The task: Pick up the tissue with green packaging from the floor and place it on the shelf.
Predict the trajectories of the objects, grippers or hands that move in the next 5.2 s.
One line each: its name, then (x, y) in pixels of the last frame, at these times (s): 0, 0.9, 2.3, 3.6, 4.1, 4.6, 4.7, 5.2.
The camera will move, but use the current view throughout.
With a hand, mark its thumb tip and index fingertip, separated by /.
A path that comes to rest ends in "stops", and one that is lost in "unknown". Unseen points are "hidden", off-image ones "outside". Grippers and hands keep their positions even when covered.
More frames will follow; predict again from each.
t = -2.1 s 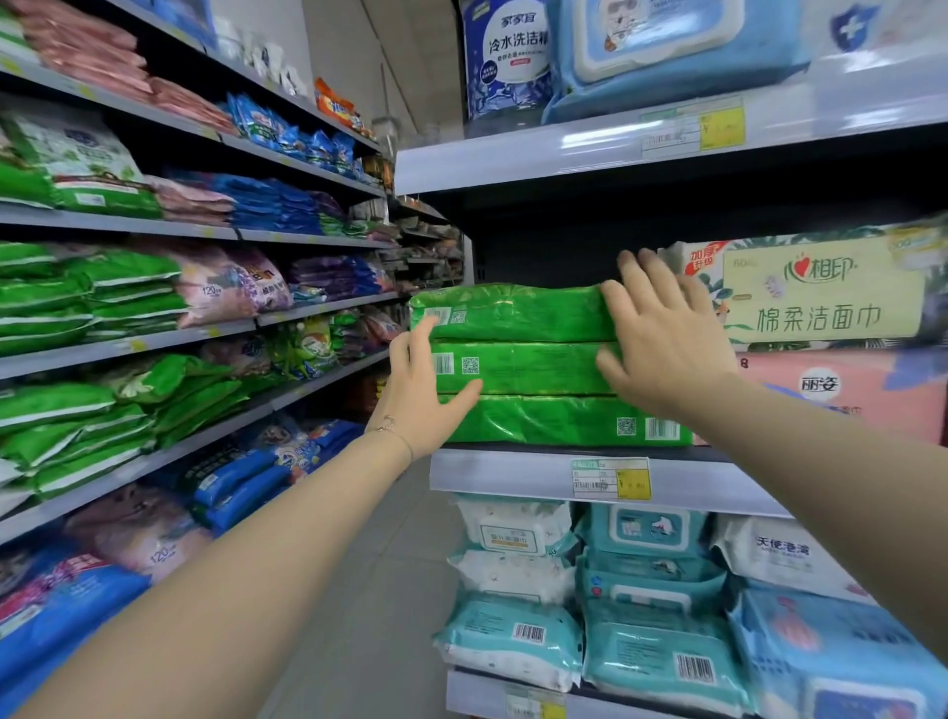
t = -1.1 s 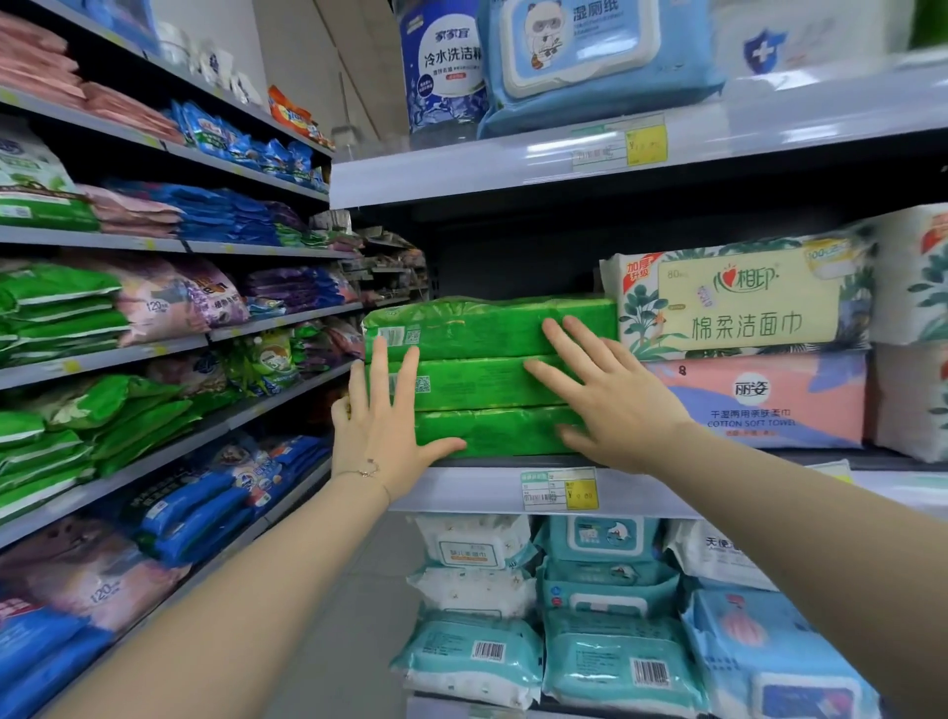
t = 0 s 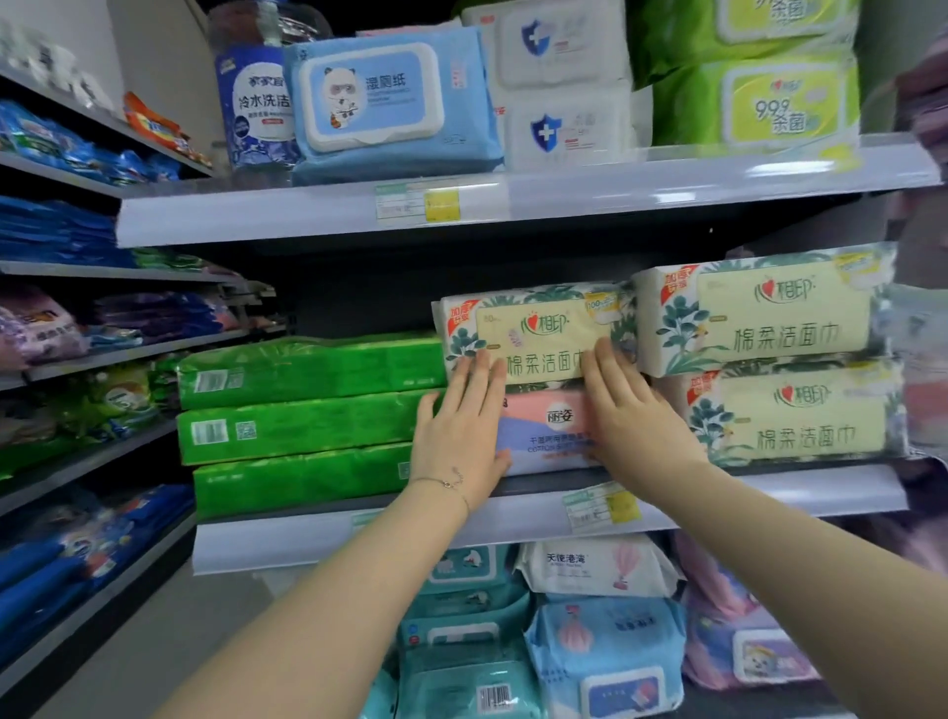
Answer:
green tissue pack: (311, 371) (311, 371) (311, 371) (311, 371) (311, 371) (311, 371) (311, 371) (336, 368)
cream floral facial towel pack: (770, 308) (768, 308) (770, 310) (718, 311) stops
left hand: (514, 445)/(499, 354) (716, 420)/(655, 318) (681, 355)/(661, 367) (471, 467)/(466, 360) (416, 448)/(420, 399) (237, 480)/(154, 393) (255, 486)/(169, 391) (277, 489)/(200, 392)
right hand: (598, 455)/(593, 361) (852, 413)/(894, 335) (840, 325)/(844, 337) (565, 465)/(547, 363) (559, 440)/(563, 415) (420, 460)/(428, 421) (406, 480)/(410, 409) (372, 466)/(389, 370)

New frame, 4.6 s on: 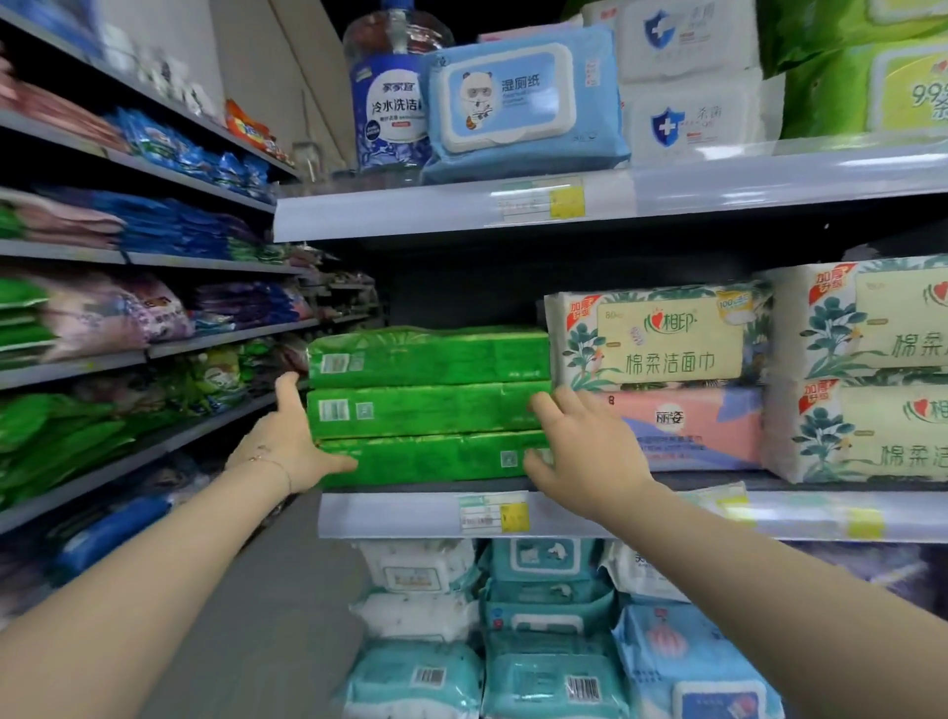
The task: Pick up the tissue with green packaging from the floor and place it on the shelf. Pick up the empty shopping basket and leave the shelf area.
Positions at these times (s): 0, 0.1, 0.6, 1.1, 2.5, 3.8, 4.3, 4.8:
left hand: (360, 455)/(292, 372) (376, 462)/(302, 371) (391, 466)/(325, 374) (395, 455)/(322, 363) outside outside outside outside
right hand: (530, 450)/(537, 413) (515, 467)/(518, 400) (479, 452)/(500, 361) (534, 476)/(534, 425) outside unknown

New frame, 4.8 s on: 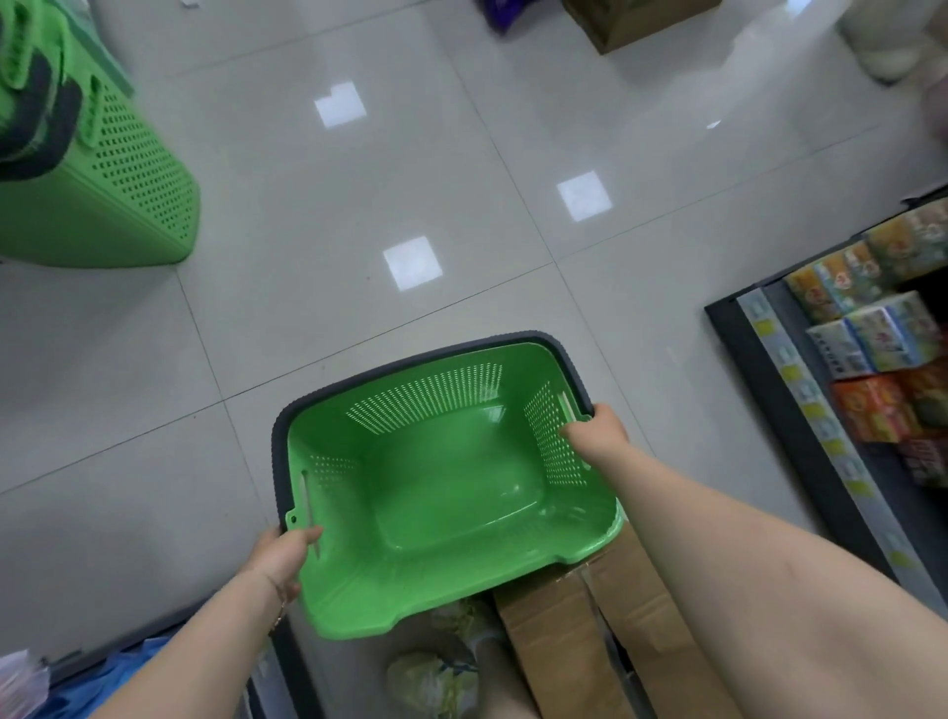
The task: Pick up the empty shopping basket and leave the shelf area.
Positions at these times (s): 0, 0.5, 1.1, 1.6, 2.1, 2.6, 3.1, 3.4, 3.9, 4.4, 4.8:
green shopping basket: (447, 482) (387, 390) hidden hidden hidden hidden hidden hidden hidden outside outside
left hand: (318, 531)/(301, 534) (196, 445)/(197, 458) outside unknown
right hand: (568, 432)/(579, 416) (604, 335)/(614, 322) outside unknown

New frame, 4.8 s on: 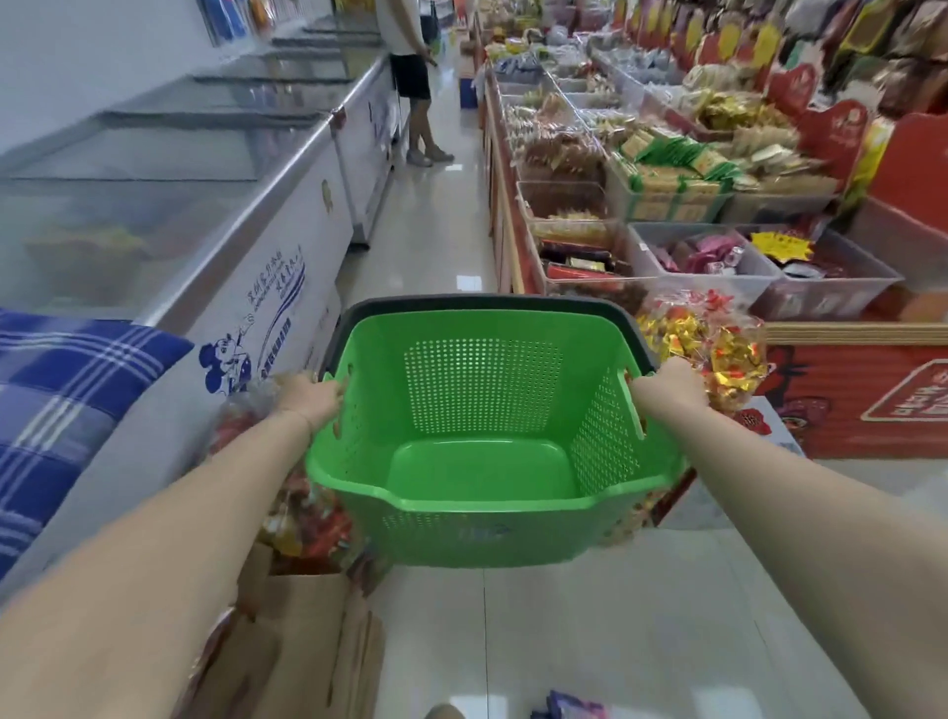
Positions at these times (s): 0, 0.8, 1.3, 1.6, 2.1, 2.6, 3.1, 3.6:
green shopping basket: (489, 430) (414, 232) (425, 186) (420, 175) (417, 149) (422, 145) (417, 157) (422, 186)
left hand: (345, 378)/(322, 383) (325, 218)/(320, 227) (354, 178)/(354, 182) (360, 163)/(358, 171) (367, 144)/(365, 152) (378, 143)/(375, 150) (380, 156)/(378, 161) (387, 186)/(383, 191)
right hand: (646, 389)/(649, 387) (498, 204)/(501, 206) (488, 165)/(493, 168) (476, 156)/(480, 160) (465, 138)/(465, 138) (464, 137)/(468, 140) (455, 152)/(460, 155) (456, 182)/(460, 185)

